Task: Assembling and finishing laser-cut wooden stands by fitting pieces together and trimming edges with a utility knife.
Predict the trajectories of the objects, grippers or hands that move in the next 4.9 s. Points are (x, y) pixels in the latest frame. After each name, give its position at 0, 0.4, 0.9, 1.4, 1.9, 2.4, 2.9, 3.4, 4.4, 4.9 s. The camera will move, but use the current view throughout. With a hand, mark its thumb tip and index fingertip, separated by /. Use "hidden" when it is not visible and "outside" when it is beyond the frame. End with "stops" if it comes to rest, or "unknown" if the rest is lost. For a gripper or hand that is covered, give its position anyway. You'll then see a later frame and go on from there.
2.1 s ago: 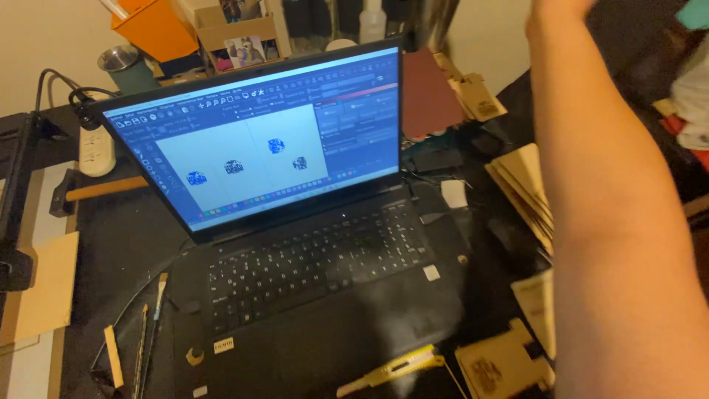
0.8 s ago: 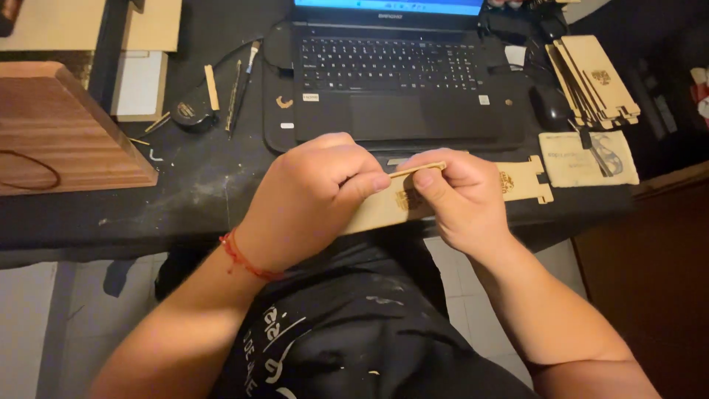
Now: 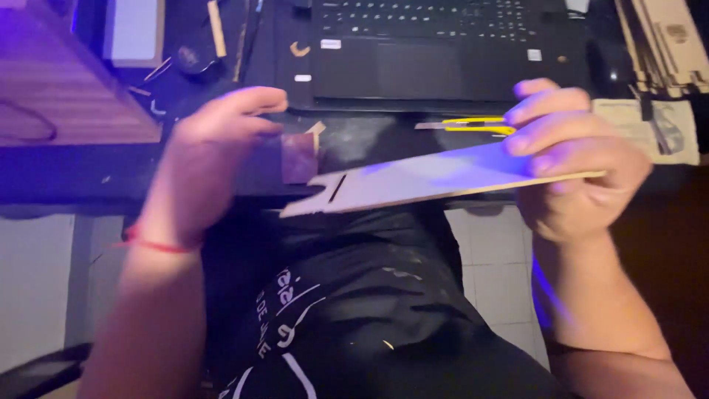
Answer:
long slotted wooden stand panel: (438, 180) (433, 168) (383, 165) (380, 168) (372, 161) stops
yellow utility knife: (471, 124) (471, 124) (471, 124) (460, 140) (428, 166) (391, 195) (390, 197) (404, 197) (403, 198) (396, 198)
reddish sandpaper with wooden piece: (300, 155) (282, 126) (255, 142) stops
left hand: (253, 123)/(278, 103) (299, 170)/(305, 157) (336, 190)/(341, 177) (335, 198)/(340, 170) (310, 185)/(325, 174) (312, 184)/(321, 182) (309, 186)/(327, 179) stops
right hand: (556, 186)/(533, 169) (519, 177)/(514, 183) (450, 207)/(427, 205) (474, 143)/(467, 128) (423, 199)/(394, 180) (404, 206)/(360, 185) (412, 204)/(358, 186) (423, 204)/(373, 187) (422, 207)/(373, 188) (411, 206)/(369, 187)

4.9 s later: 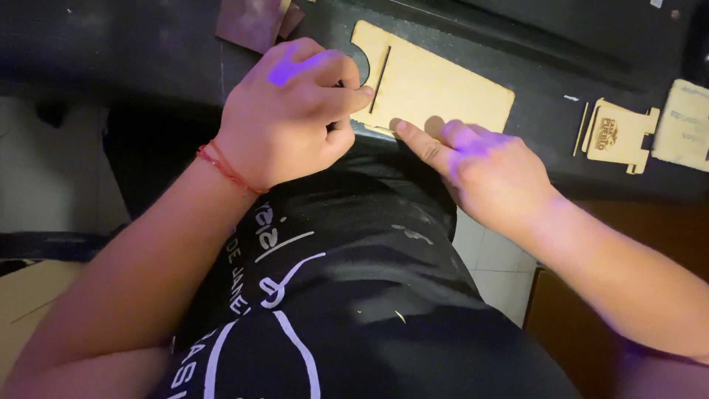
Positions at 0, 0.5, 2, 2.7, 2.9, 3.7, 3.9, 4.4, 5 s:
yellow utility knife: (436, 150) (440, 152) (458, 152) (476, 154) (474, 154) (490, 160) (485, 159) stops
right hand: (448, 162)/(403, 126) (456, 162)/(403, 126) (485, 165)/(422, 134) (497, 168)/(439, 137) (497, 172)/(435, 138) (512, 171)/(452, 139) (505, 170)/(450, 141) stops

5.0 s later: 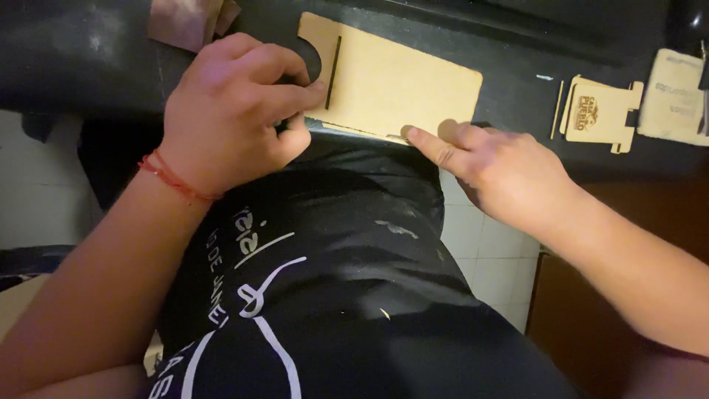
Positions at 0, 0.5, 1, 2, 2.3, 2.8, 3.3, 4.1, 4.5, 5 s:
long slotted wooden stand panel: (390, 84) (390, 84) (393, 83) (392, 84) (391, 84) (385, 81) (385, 69) (388, 66) stops
yellow utility knife: (452, 149) (449, 147) (462, 148) (459, 149) (469, 152) (467, 144) (474, 134) (480, 137) (488, 140) (490, 144)
left hand: (297, 107)/(320, 100) (310, 122)/(324, 96) (342, 117)/(341, 114) (344, 123)/(341, 117) (342, 121)/(341, 116) (343, 127)/(337, 110) (398, 143)/(413, 104) (418, 133)/(434, 119) (419, 127)/(429, 122) (418, 126)/(430, 125)
right hand: (480, 163)/(414, 132) (476, 163)/(411, 134) (488, 163)/(425, 133) (486, 165)/(425, 135) (495, 170)/(433, 139) (488, 155)/(431, 129) (492, 149)/(434, 120) (499, 148)/(441, 124) (508, 151)/(451, 127) (511, 157)/(453, 137)

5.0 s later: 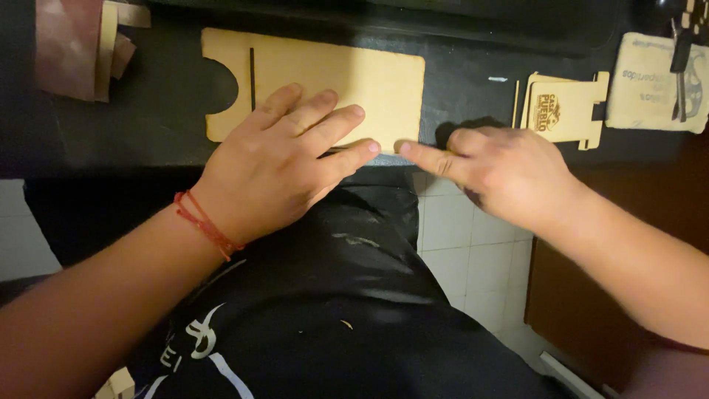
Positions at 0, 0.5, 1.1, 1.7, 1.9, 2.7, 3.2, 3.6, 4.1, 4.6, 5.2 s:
yellow utility knife: (448, 154) (449, 149) (489, 145) (493, 165) (480, 178) (466, 169) (452, 161) (454, 159) (456, 158) (460, 158) (468, 159)
left hand: (356, 151)/(369, 149) (352, 149)/(366, 144) (350, 169)/(357, 86) (348, 167)/(356, 90) (350, 164)/(359, 89) (349, 157)/(361, 119) (352, 162)/(359, 124) (353, 158)/(358, 126) (352, 157)/(358, 127) (354, 158)/(357, 128) (356, 162)/(357, 129)
right hand: (472, 164)/(406, 150) (477, 161)/(407, 142) (492, 162)/(481, 121) (492, 178)/(486, 167) (486, 195)/(465, 155) (486, 192)/(455, 145) (452, 155)/(402, 148) (454, 152)/(404, 146) (459, 152)/(408, 147) (477, 154)/(410, 147) (509, 157)/(422, 149)

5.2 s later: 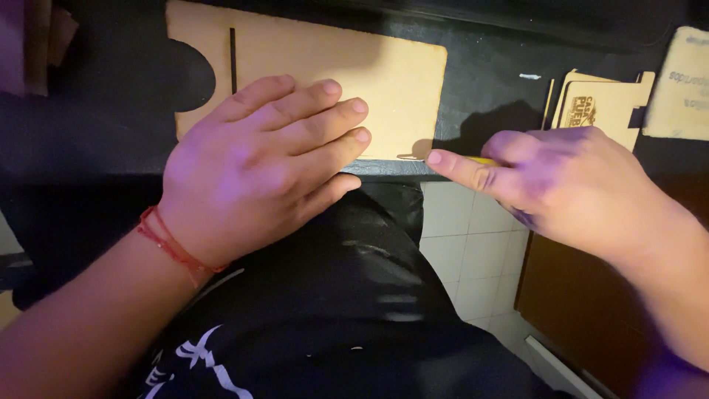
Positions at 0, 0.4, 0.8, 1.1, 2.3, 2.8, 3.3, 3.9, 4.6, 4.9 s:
long slotted wooden stand panel: (308, 84) (306, 85) (304, 84) (305, 83) (304, 148) (310, 211) (321, 327) outside outside outside
yellow utility knife: (484, 163) (496, 165) (501, 163) (501, 162) (505, 102) (520, 131) stops
left hand: (361, 175)/(364, 137) (358, 175)/(362, 137) (357, 171)/(361, 137) (357, 170)/(362, 133) (338, 224)/(354, 212) outside outside outside outside outside
right hand: (534, 169)/(436, 157) (557, 177)/(449, 160) (562, 180)/(455, 159) (555, 174)/(457, 159) (489, 161)/(479, 135) (353, 351)/(329, 282) outside/(328, 320) outside/(360, 389) outside outside

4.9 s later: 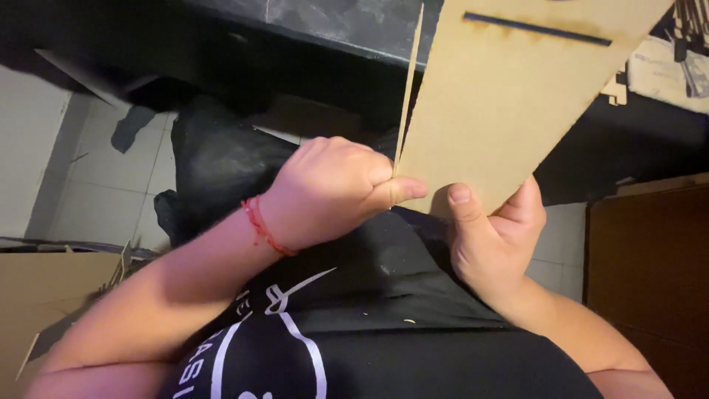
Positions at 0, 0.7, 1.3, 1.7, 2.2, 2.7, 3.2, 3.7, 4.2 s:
long slotted wooden stand panel: (504, 89) (434, 107) (457, 109) (432, 109) (396, 68) (326, 15) outside outside (289, 94)
yellow utility knife: (534, 56) (534, 56) (534, 56) (534, 56) (534, 56) (534, 56) (534, 56) (525, 39) outside
thin wooden strip: (408, 100) (396, 114) (148, 50) outside outside hidden hidden hidden outside
left hand: (421, 190)/(353, 200) (397, 191)/(392, 210) (204, 77)/(202, 114) outside outside outside outside outside (246, 70)/(287, 65)
right hand: (461, 189)/(483, 164) (445, 166)/(422, 133) (456, 170)/(451, 137) (430, 157)/(429, 125) (393, 116)/(401, 94) (364, 50)/(342, 52) (442, 47)/(448, 29) (528, 15)/(513, 18) outside

